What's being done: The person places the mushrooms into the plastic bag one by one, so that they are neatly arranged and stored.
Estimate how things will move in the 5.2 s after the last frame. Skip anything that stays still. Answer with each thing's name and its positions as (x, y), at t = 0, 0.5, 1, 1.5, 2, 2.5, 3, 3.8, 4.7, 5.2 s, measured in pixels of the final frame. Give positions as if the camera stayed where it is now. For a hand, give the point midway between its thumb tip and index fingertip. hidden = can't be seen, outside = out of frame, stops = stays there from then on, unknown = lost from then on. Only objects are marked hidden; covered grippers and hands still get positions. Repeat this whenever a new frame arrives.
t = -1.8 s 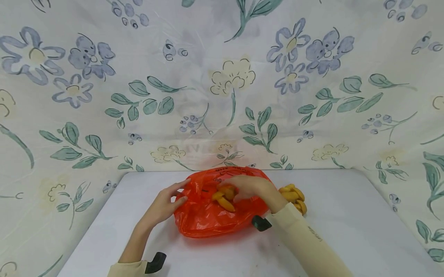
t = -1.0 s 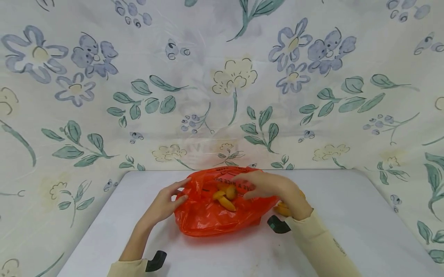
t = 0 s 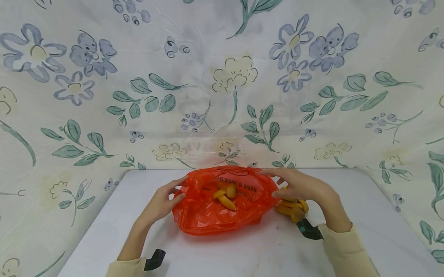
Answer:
right hand: (253, 184) (264, 189) (270, 190) (276, 189) (277, 192) (277, 194) (277, 193) (278, 193) (281, 192) (283, 191)

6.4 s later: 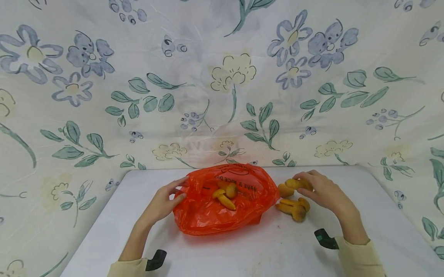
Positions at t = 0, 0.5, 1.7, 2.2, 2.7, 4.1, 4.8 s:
yellow-brown mushroom: (297, 184) (292, 183) (279, 172) (266, 170) (250, 173) (237, 189) (240, 195)
right hand: (283, 185) (278, 185) (265, 174) (252, 174) (237, 176) (226, 189) (230, 194)

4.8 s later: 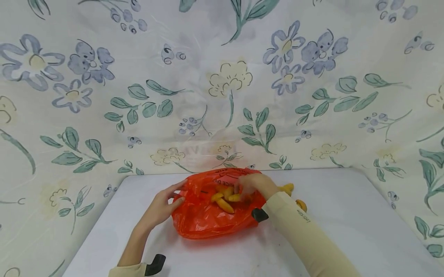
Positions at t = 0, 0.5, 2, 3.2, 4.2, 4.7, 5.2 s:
right hand: (228, 197) (228, 199) (226, 193) (238, 176) (266, 189) (277, 194) (280, 197)

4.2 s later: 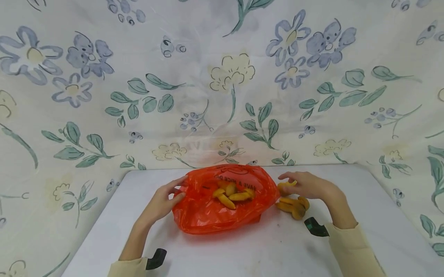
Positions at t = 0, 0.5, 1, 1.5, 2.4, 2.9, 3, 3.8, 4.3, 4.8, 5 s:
yellow-brown mushroom: (293, 202) (293, 202) (293, 202) (293, 202) (297, 198) (299, 196) (299, 196) (308, 195) stops
right hand: (268, 186) (280, 190) (283, 194) (284, 199) (290, 203) (291, 202) (290, 201) (298, 200) (297, 199) (296, 196) (295, 194)

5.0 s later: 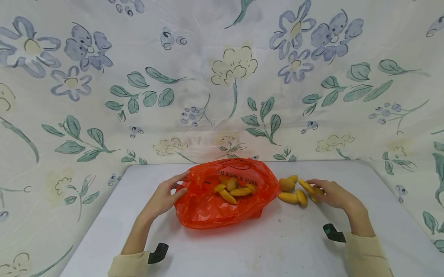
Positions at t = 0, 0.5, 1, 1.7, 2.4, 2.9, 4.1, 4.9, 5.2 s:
yellow-brown mushroom: (310, 189) (312, 187) (311, 184) (308, 179) (300, 178) (294, 171) (275, 159) (242, 170) (231, 178)
right hand: (296, 191) (299, 189) (298, 184) (294, 179) (287, 179) (281, 172) (263, 161) (231, 173) (222, 178)

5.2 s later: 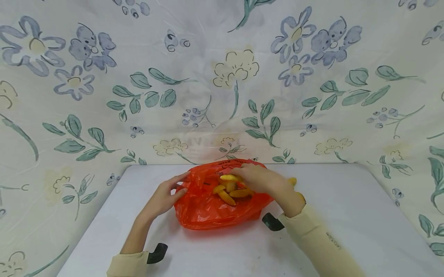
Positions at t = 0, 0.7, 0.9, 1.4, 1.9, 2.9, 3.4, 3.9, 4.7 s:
yellow-brown mushroom: (231, 178) (218, 191) (217, 193) (216, 198) (222, 206) (226, 213) stops
right hand: (222, 178) (210, 194) (210, 197) (210, 199) (207, 197) (213, 188) (219, 186) (226, 183) (244, 180)

